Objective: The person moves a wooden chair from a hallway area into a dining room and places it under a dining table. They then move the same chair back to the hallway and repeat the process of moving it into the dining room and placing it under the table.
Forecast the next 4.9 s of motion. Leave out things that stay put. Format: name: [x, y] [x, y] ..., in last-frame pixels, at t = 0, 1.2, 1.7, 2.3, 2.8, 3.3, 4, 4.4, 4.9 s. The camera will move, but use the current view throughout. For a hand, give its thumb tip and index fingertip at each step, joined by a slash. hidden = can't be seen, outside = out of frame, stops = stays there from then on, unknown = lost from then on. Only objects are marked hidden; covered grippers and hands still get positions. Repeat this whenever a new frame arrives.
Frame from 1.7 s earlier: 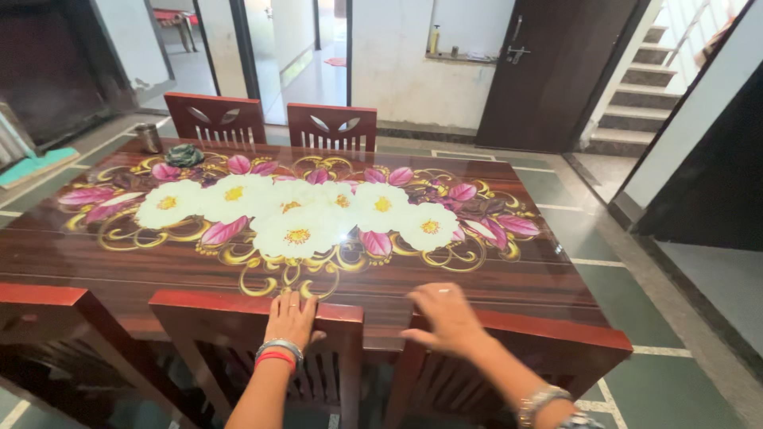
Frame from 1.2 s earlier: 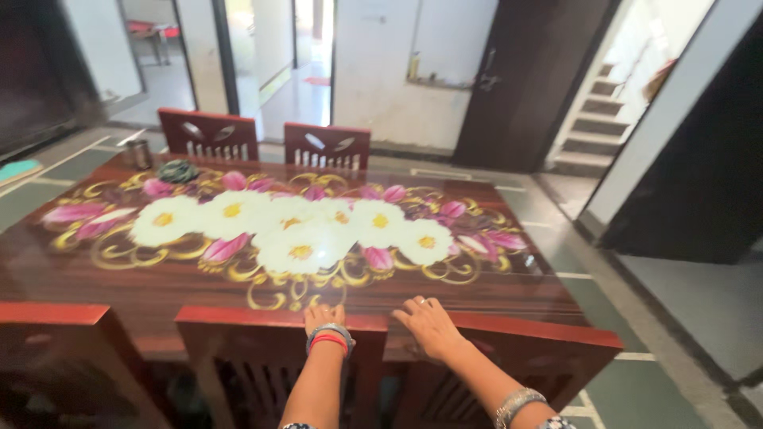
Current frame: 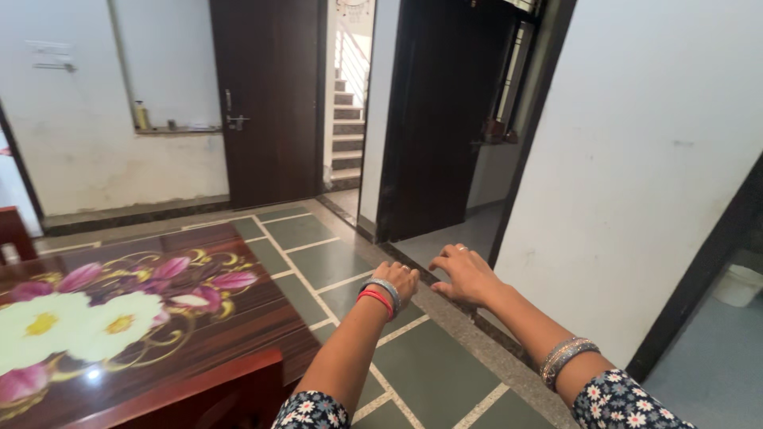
left hand: [414, 289]/[410, 279] [446, 181]/[440, 179] [400, 160]/[393, 160] [342, 139]/[337, 141] [331, 131]/[328, 132] [318, 123]/[314, 125] [333, 116]/[331, 117] [345, 111]/[342, 112] [357, 104]/[355, 105]
right hand: [434, 290]/[433, 267] [453, 183]/[453, 174] [408, 161]/[406, 155] [353, 142]/[351, 137] [337, 130]/[336, 127] [319, 122]/[319, 121] [330, 112]/[331, 112] [342, 110]/[343, 108] [354, 106]/[355, 104]

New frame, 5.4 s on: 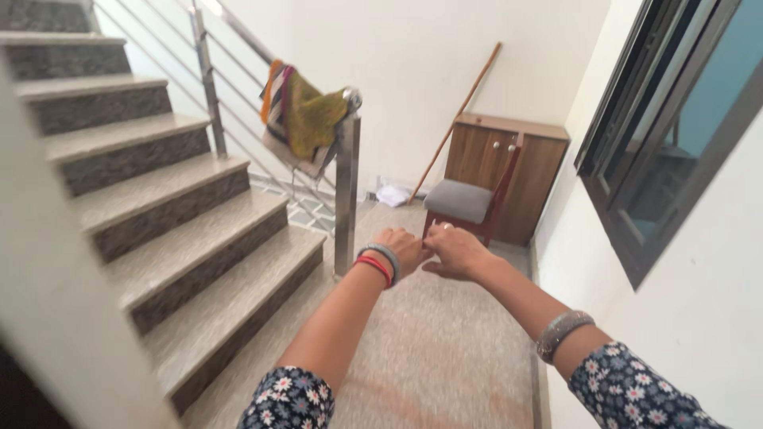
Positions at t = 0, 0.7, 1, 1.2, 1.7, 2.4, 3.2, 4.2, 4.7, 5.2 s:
red-brown wooden chair with grey seat: [472, 206] [472, 206] [472, 206] [472, 206] [472, 206] [472, 206] [484, 196] [457, 199] [440, 202] [425, 207]
left hand: [432, 253]/[416, 255] [462, 167]/[450, 171] [471, 140]/[461, 146] [481, 135]/[472, 142] [516, 125]/[506, 128] [527, 128]/[526, 130] [524, 155]/[517, 150] [471, 159]/[467, 158] [473, 161]/[468, 161] [481, 161]/[469, 162]
right hand: [426, 270]/[428, 255] [460, 176]/[464, 169] [468, 150]/[471, 142] [477, 143]/[482, 137] [515, 129]/[517, 125] [533, 124]/[530, 122] [522, 144]/[517, 142] [490, 151]/[484, 148] [482, 152]/[475, 149] [470, 152]/[464, 153]

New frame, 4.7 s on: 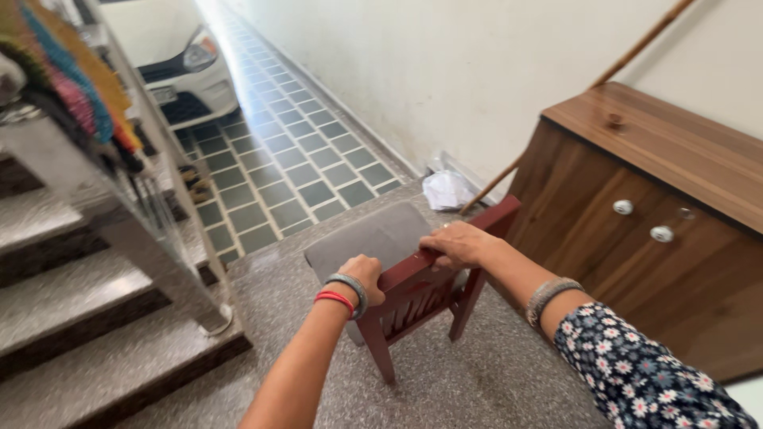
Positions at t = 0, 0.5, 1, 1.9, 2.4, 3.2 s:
red-brown wooden chair with grey seat: [402, 281] [372, 277] [386, 270] [384, 265] [381, 267] [366, 276]
left hand: [375, 293]/[371, 283] [389, 307]/[372, 287] [414, 267]/[395, 250] [416, 260]/[406, 252] [423, 262]/[412, 258] [425, 271]/[409, 267]
right hand: [436, 270]/[425, 250] [427, 246]/[406, 243] [429, 213]/[421, 218] [434, 211]/[426, 215] [436, 218]/[426, 214] [422, 218]/[414, 217]

